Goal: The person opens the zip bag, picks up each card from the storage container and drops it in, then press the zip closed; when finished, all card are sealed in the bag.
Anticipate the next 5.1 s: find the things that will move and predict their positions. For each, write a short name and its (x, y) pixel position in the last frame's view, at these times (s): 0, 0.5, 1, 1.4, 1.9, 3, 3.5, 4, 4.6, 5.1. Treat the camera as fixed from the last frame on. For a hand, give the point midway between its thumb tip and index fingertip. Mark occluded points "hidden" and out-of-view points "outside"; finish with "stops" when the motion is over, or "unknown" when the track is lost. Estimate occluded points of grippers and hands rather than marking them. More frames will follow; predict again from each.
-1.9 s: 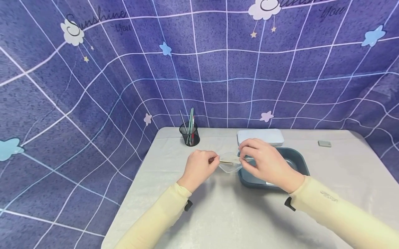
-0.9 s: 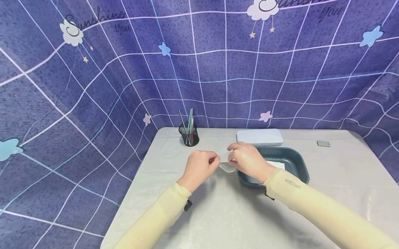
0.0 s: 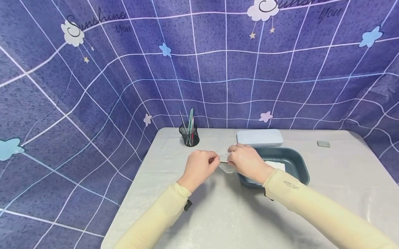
white paper card: (277, 167) (277, 167) (277, 167) (277, 167) (273, 172) (275, 171) (274, 170) (273, 173) (256, 155) (242, 157)
right hand: (228, 162) (230, 161) (248, 152) (266, 154) (271, 168) (272, 165) (273, 163) (272, 167) (261, 152) (247, 158)

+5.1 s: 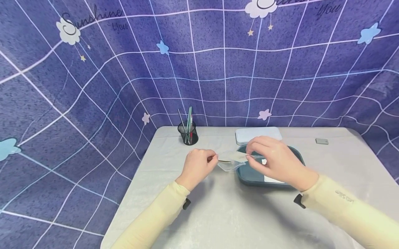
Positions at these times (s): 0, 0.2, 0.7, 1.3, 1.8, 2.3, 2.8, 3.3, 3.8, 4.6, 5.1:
white paper card: (236, 156) (232, 158) (228, 159) (224, 159) (223, 159) (223, 159) hidden hidden hidden hidden hidden
white paper card: (271, 178) (271, 178) (271, 178) (271, 178) (271, 178) (271, 178) (271, 178) (271, 178) (271, 178) (272, 171) (274, 169)
right hand: (245, 156) (241, 160) (232, 161) (225, 161) (226, 162) (226, 161) (237, 154) (258, 149) (269, 161) (267, 166) (270, 162)

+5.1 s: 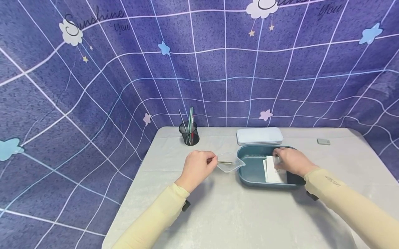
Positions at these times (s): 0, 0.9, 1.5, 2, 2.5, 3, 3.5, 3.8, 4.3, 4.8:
white paper card: (276, 169) (275, 168) hidden (244, 156) (230, 159) (224, 160) (222, 161) (223, 161) (224, 161) hidden
right hand: (271, 162) (271, 163) (259, 153) (246, 158) (236, 162) (226, 163) (223, 164) (223, 164) (224, 164) (233, 155)

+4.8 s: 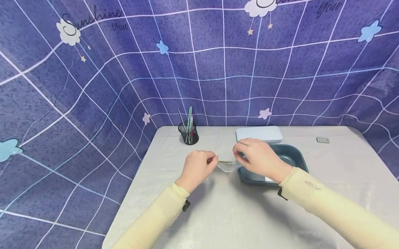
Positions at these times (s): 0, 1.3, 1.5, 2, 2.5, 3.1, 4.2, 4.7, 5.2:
white paper card: (269, 179) (269, 179) (273, 170) (273, 170) (274, 168) (275, 168) (248, 152) (235, 160) (227, 160)
right hand: (232, 154) (271, 162) (270, 164) (269, 166) (271, 160) (272, 159) (257, 153) (243, 160) (232, 162)

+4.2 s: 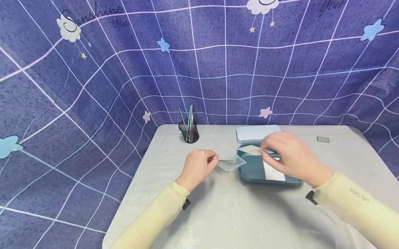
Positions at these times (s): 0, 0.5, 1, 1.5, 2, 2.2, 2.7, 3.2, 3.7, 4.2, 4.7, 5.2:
white paper card: (252, 149) (236, 158) (228, 158) (225, 158) (224, 158) (224, 158) (223, 158) hidden hidden hidden hidden hidden
right hand: (258, 151) (244, 159) (233, 161) (228, 161) (228, 160) (228, 160) (226, 161) (231, 156) (253, 147) (264, 151) (267, 164) (270, 170)

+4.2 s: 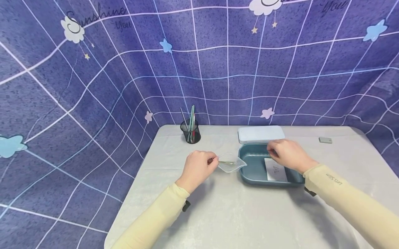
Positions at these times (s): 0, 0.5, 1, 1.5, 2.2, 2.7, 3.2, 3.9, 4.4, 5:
white paper card: (276, 170) (275, 170) (274, 169) (274, 169) (277, 168) (279, 167) (277, 166) (267, 154) (260, 155) (237, 159)
right hand: (266, 152) (269, 164) (272, 171) (272, 169) (273, 162) (278, 160) (276, 165) (268, 155) (252, 160) (240, 164)

